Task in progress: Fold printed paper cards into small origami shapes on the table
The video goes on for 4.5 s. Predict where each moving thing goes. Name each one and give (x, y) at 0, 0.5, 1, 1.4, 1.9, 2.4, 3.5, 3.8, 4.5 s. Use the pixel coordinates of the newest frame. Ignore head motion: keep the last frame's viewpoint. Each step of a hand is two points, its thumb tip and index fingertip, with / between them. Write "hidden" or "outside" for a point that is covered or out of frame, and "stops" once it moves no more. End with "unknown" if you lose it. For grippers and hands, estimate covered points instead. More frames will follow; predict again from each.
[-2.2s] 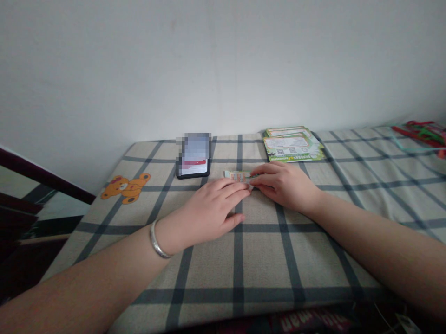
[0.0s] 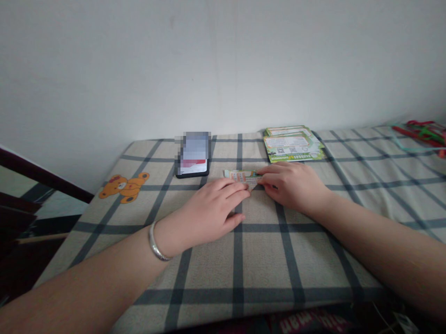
folded printed paper card: (246, 180) (246, 180) (247, 179) (247, 180) (247, 181) (248, 185) (250, 199) (249, 195) (247, 193)
left hand: (244, 217)/(250, 195) (243, 217)/(250, 196) (238, 216)/(248, 196) (236, 216)/(244, 199) (236, 213)/(247, 194) (235, 207)/(243, 194) (232, 203)/(245, 199) (237, 210)/(246, 204) (237, 204)/(242, 197)
right hand: (266, 184)/(261, 184) (268, 181)/(265, 181) (264, 180)/(267, 180) (263, 181)/(254, 169) (262, 185)/(257, 174) (264, 187)/(255, 185) (258, 194)/(250, 192) (260, 192)/(257, 191) (255, 201)/(257, 201)

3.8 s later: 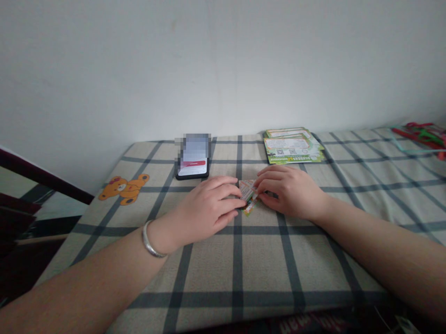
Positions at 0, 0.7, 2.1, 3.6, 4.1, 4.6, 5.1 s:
left hand: (237, 212)/(246, 206) (237, 206)/(242, 199) (238, 196)/(237, 199) (238, 200)/(240, 201) (237, 196)/(239, 193) (237, 199)/(248, 196) (238, 207)/(250, 198)
right hand: (259, 194)/(256, 193) (254, 203)/(257, 203) (263, 195)/(267, 199) (255, 197)/(256, 198) (254, 193)/(255, 194) (256, 192)/(256, 194) (258, 191)/(259, 192)

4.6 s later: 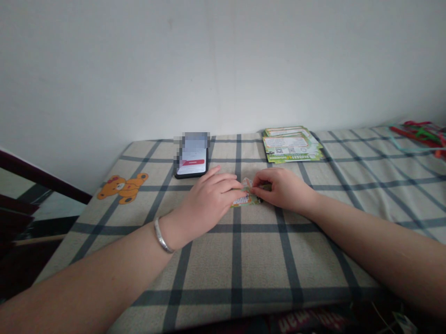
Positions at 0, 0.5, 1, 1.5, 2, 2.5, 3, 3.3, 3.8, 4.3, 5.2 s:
left hand: (236, 197)/(247, 194) (237, 205)/(249, 196) (237, 204)/(249, 196) (235, 202)/(248, 194) (236, 202)/(248, 195) (235, 203)/(248, 195) (235, 202)/(247, 195) (233, 203)/(246, 193) (235, 201)/(248, 193) (235, 206)/(247, 194) (236, 210)/(246, 194)
right hand: (255, 190)/(255, 192) (257, 189)/(258, 190) (265, 187)/(270, 192) (266, 183)/(266, 186) (265, 184)/(267, 187) (263, 184)/(265, 184) (257, 185)/(259, 187) stops

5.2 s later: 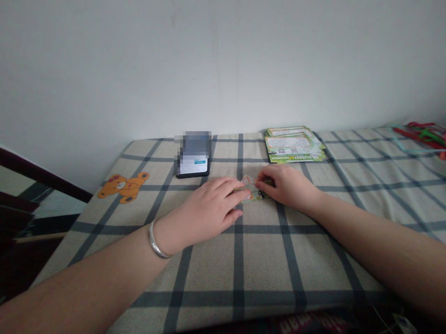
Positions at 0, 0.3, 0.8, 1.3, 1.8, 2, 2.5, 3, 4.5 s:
left hand: (239, 211)/(249, 195) (239, 212)/(249, 195) (241, 213)/(249, 194) (240, 212)/(248, 195) (235, 206)/(239, 199) (233, 205)/(238, 200) (233, 202)/(236, 196) (193, 165)/(200, 160) (183, 152)/(186, 140)
right hand: (258, 183)/(260, 185) (261, 185)/(258, 188) (263, 191)/(253, 194) (269, 190)/(261, 195) (276, 187)/(272, 194) (278, 186)/(273, 193) (276, 185)/(269, 189) (263, 191)/(258, 186) (264, 189)/(256, 183)

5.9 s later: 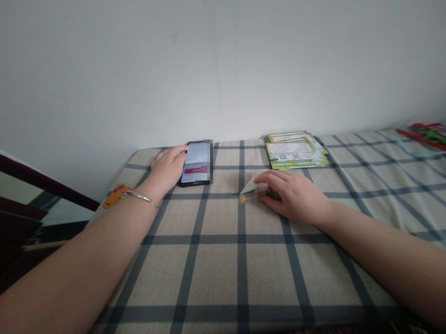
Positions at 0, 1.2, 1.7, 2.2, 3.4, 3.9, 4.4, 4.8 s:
left hand: (183, 153)/(189, 148) (186, 153)/(193, 147) (194, 159)/(205, 159) (243, 202)/(247, 195) (240, 203)/(231, 206) (245, 196)/(233, 201) (245, 193)/(236, 199) (244, 195)/(235, 198)
right hand: (264, 195)/(256, 184) (262, 197)/(257, 197) (262, 198)/(257, 197) (262, 198)/(255, 198) (267, 196)/(270, 200) (262, 192)/(266, 197) (257, 190)/(263, 192) (257, 190)/(264, 193)

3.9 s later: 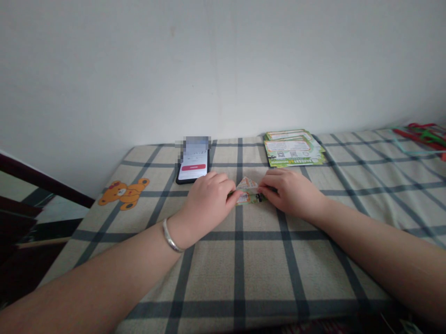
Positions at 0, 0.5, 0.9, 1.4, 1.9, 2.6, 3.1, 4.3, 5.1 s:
folded printed paper card: (248, 192) (247, 193) (247, 192) (251, 192) (251, 192) (249, 192) (249, 192) (246, 201) (245, 194)
left hand: (242, 193)/(230, 198) (242, 190)/(233, 196) (241, 192)/(233, 195) (241, 199)/(249, 199) (242, 200)/(250, 198) (231, 197)/(234, 200) (223, 197)/(226, 203) (236, 196)/(241, 185) (236, 189)/(240, 181)
right hand: (260, 188)/(263, 194) (254, 187)/(260, 189) (254, 186)/(262, 190) (264, 190)/(274, 193) (269, 191)/(262, 195) (278, 191)/(272, 198) (280, 190)/(273, 195) (261, 193)/(260, 192) (259, 190)/(258, 174)

